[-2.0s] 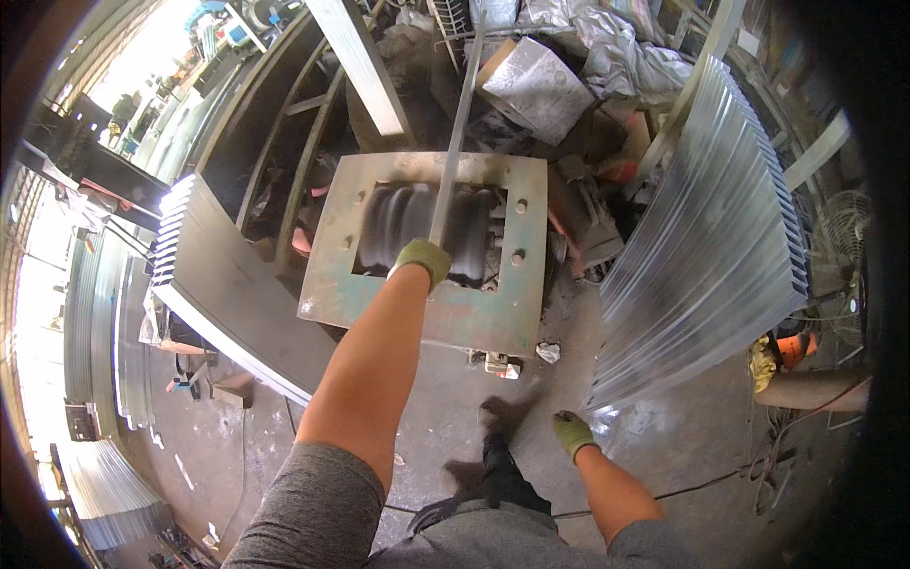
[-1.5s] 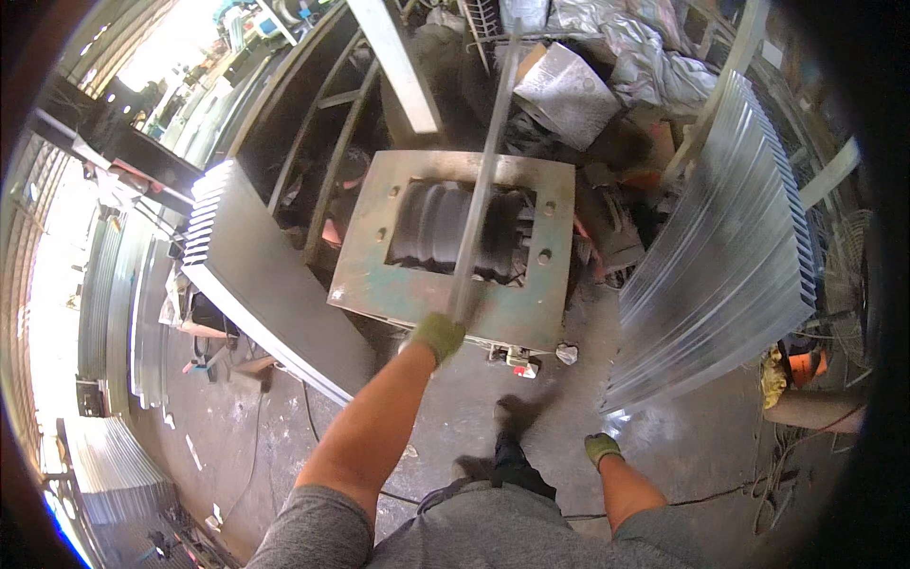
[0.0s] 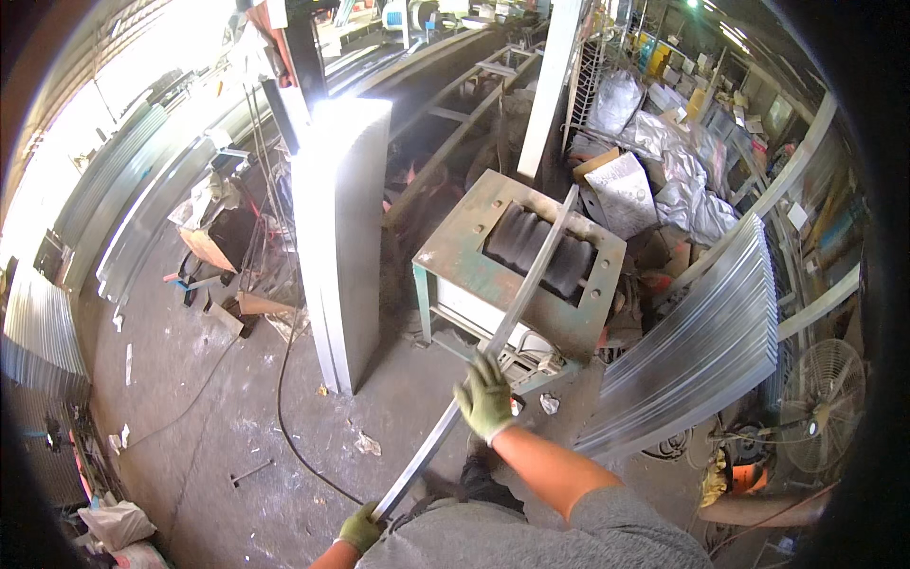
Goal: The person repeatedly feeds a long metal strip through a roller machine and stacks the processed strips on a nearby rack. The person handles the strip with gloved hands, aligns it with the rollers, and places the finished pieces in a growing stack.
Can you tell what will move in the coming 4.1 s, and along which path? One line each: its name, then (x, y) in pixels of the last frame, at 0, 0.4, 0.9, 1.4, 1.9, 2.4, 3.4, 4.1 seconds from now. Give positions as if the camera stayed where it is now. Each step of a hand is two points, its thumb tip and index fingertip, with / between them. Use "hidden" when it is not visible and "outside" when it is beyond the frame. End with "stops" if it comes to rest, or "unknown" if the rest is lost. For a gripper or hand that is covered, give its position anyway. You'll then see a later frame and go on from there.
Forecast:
long silver metal strip: (491, 356) (513, 303) (517, 307) (489, 358) (463, 407) (449, 421) (553, 233) (557, 237)
left hand: (386, 520)/(380, 509) (446, 410)/(434, 418) (446, 421)/(434, 436) (407, 477)/(400, 489) (372, 519)/(368, 530) (333, 549)/(330, 553) (513, 316)/(503, 315) (523, 326)/(513, 326)
right hand: (459, 385)/(470, 365) (508, 268)/(511, 264) (507, 286)/(509, 281) (472, 349)/(475, 338) (434, 412)/(438, 399) (391, 470)/(392, 450) (525, 291)/(530, 276) (513, 260)/(514, 257)

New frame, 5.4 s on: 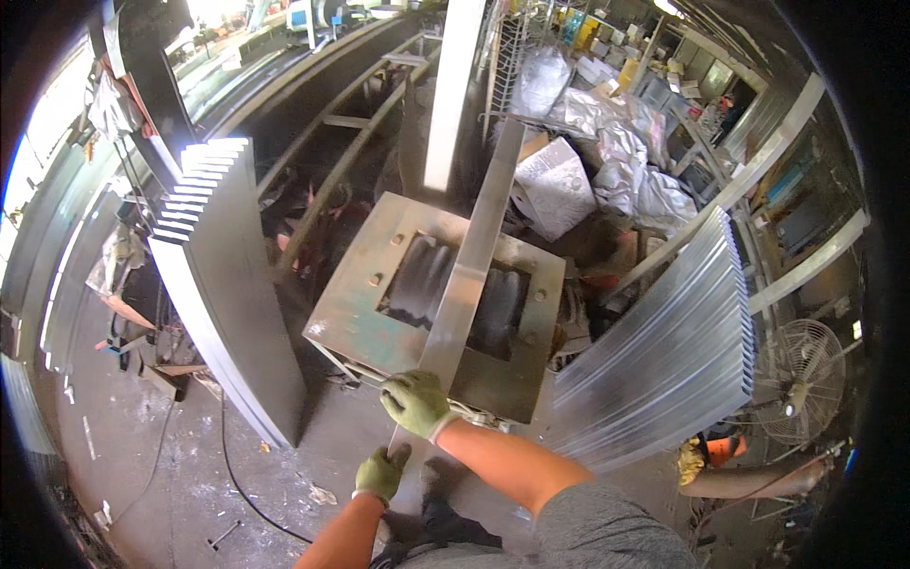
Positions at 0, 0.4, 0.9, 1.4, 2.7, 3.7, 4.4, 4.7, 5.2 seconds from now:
long silver metal strip: (465, 292) (461, 306) (459, 336) (422, 429) (428, 380) (379, 463) (439, 297) (460, 246) (467, 226)
left hand: (407, 447)/(391, 458) (421, 435)/(401, 445) (425, 447)/(410, 456) (374, 549)/(364, 552) (373, 538)/(363, 517) outside (386, 438)/(373, 444) (421, 351)/(402, 357) (424, 323)/(408, 326)
right hand: (387, 390)/(390, 384) (417, 324)/(422, 318) (421, 347)/(426, 343) (365, 477)/(380, 476) (363, 422)/(391, 424) outside/(331, 563) (467, 463)/(471, 449) (531, 506)/(531, 506) (494, 482)/(491, 481)

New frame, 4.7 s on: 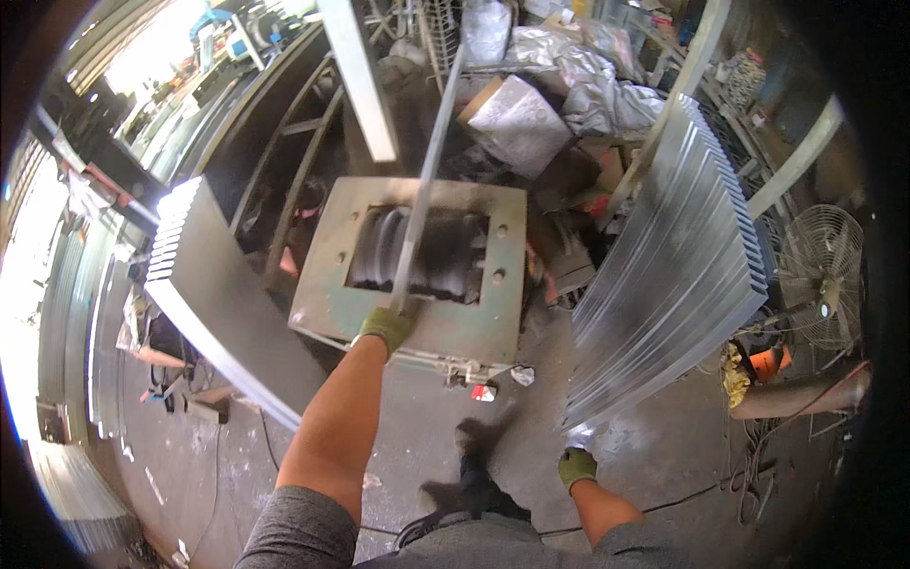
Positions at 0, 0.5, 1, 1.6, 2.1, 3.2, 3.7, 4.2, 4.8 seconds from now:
long silver metal strip: (421, 206) (428, 186) (417, 284) (411, 424) (403, 341) (416, 373) (416, 435) (418, 451) (415, 319)
left hand: (408, 316)/(395, 326) (410, 289)/(398, 295) (393, 456)/(385, 458) outside/(383, 566) (391, 521)/(383, 515) (387, 512)/(390, 517) (386, 555)/(390, 555) outside (396, 467)/(387, 470)
right hand: (563, 454)/(564, 454) (517, 435)/(516, 434) (457, 419)/(459, 408) (391, 490)/(387, 471) (384, 361)/(388, 337) (391, 363)/(394, 355) (385, 444)/(388, 436) (372, 514)/(374, 499) (386, 363)/(386, 339)

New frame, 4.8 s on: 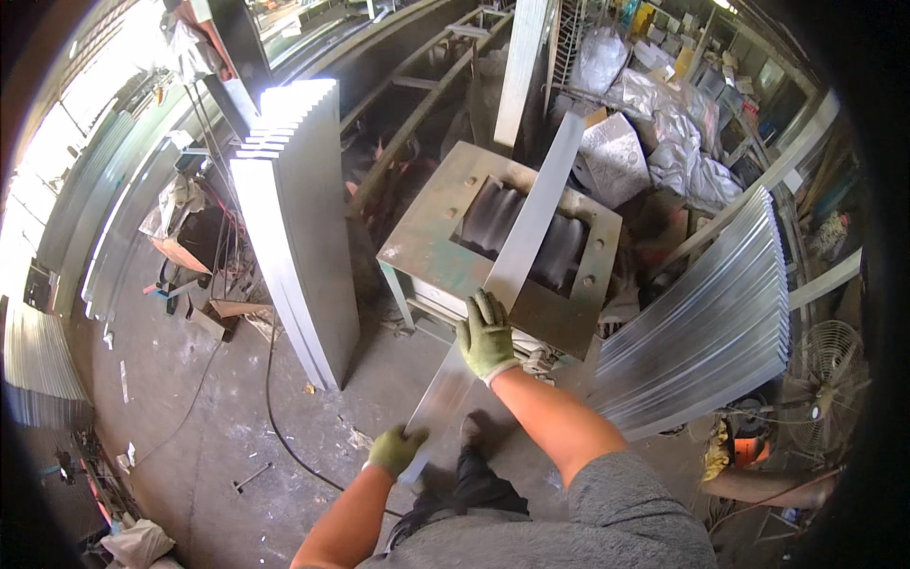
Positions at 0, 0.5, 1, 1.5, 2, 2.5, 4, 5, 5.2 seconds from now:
long silver metal strip: (498, 294) (540, 214) (524, 236) (538, 209) (537, 220) (536, 221) (506, 303) (441, 433) (423, 445)
left hand: (426, 433)/(410, 435) (483, 303)/(469, 308) (477, 352)/(455, 359) (507, 294)/(491, 289) (501, 304)/(486, 299) (476, 340)/(472, 328) (463, 411)/(446, 417) (370, 548)/(360, 548) (350, 557)/(342, 555)
right hand: (460, 326)/(468, 303) (496, 295)/(502, 279) (478, 285)/(481, 280) (498, 233)/(501, 235) (495, 245)/(498, 245) (483, 281)/(487, 278) (476, 309)/(481, 307) (375, 487)/(378, 479) (380, 487)/(375, 473)

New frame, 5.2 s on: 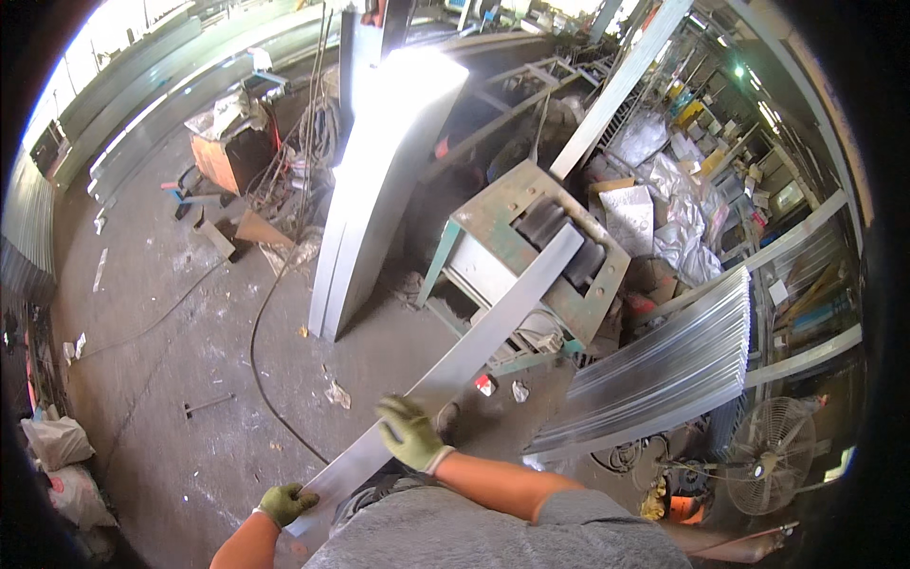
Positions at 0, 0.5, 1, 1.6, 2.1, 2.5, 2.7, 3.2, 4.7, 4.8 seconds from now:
long silver metal strip: (434, 391) (472, 353) (590, 282) (404, 337) (437, 372) (488, 334) (515, 309) (533, 294) (524, 299) (525, 298)
left hand: (318, 500)/(305, 498) (281, 454)/(279, 444) (334, 422)/(331, 396) (185, 388)/(156, 368) (270, 473)/(245, 426) (346, 468)/(339, 456) (395, 435)/(386, 425) (439, 406)/(429, 396) (420, 415)/(413, 410) (427, 410)/(418, 406)
right hand: (387, 420)/(387, 404) (538, 329)/(505, 313) (598, 280)/(576, 273) (413, 358)/(423, 336) (427, 391)/(416, 372) (475, 355)/(462, 348) (509, 323)/(498, 311) (542, 284)/(534, 282) (517, 303)/(504, 287) (516, 298)/(506, 283)

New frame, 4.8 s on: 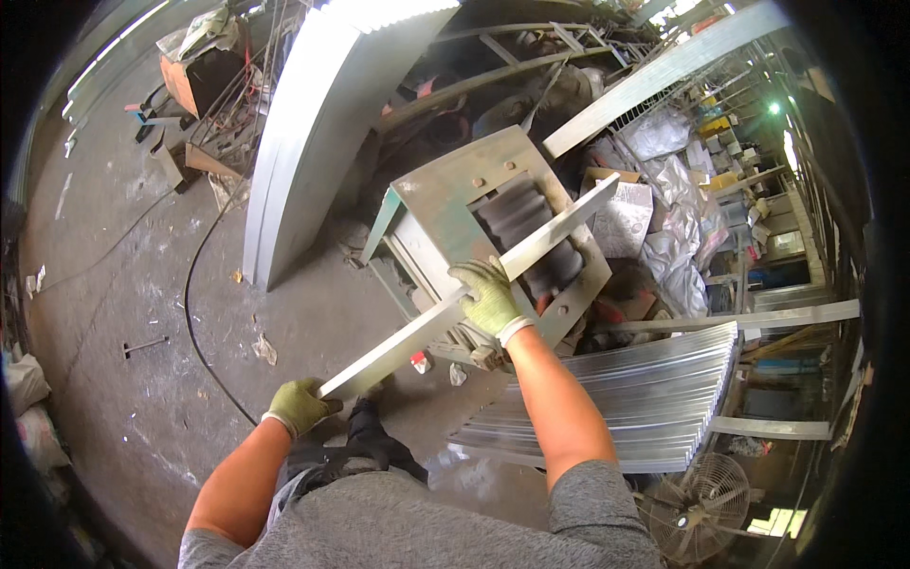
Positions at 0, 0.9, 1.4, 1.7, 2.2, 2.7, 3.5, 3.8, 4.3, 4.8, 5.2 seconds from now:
long silver metal strip: (469, 300) (444, 328) (400, 360) (383, 376) (413, 341) (401, 354) (443, 316) (439, 312) (393, 362) (413, 336) (448, 314)
left hand: (333, 406)/(327, 397) (341, 395)/(329, 405) (286, 429)/(282, 433) (258, 449)/(255, 454) (280, 423)/(276, 428) (270, 433)/(266, 441) (327, 403)/(330, 400) (327, 421)/(325, 394) (271, 466)/(275, 447) (280, 440)/(287, 419) (324, 417)/(323, 395)
right hand: (458, 298)/(450, 276) (442, 281)/(452, 291) (383, 325)/(395, 334) (340, 356)/(354, 365) (374, 328)/(384, 342) (357, 343)/(372, 354) (394, 309)/(415, 327) (385, 311)/(404, 326) (310, 392)/(330, 399) (335, 365)/(353, 373) (389, 333)/(407, 340)

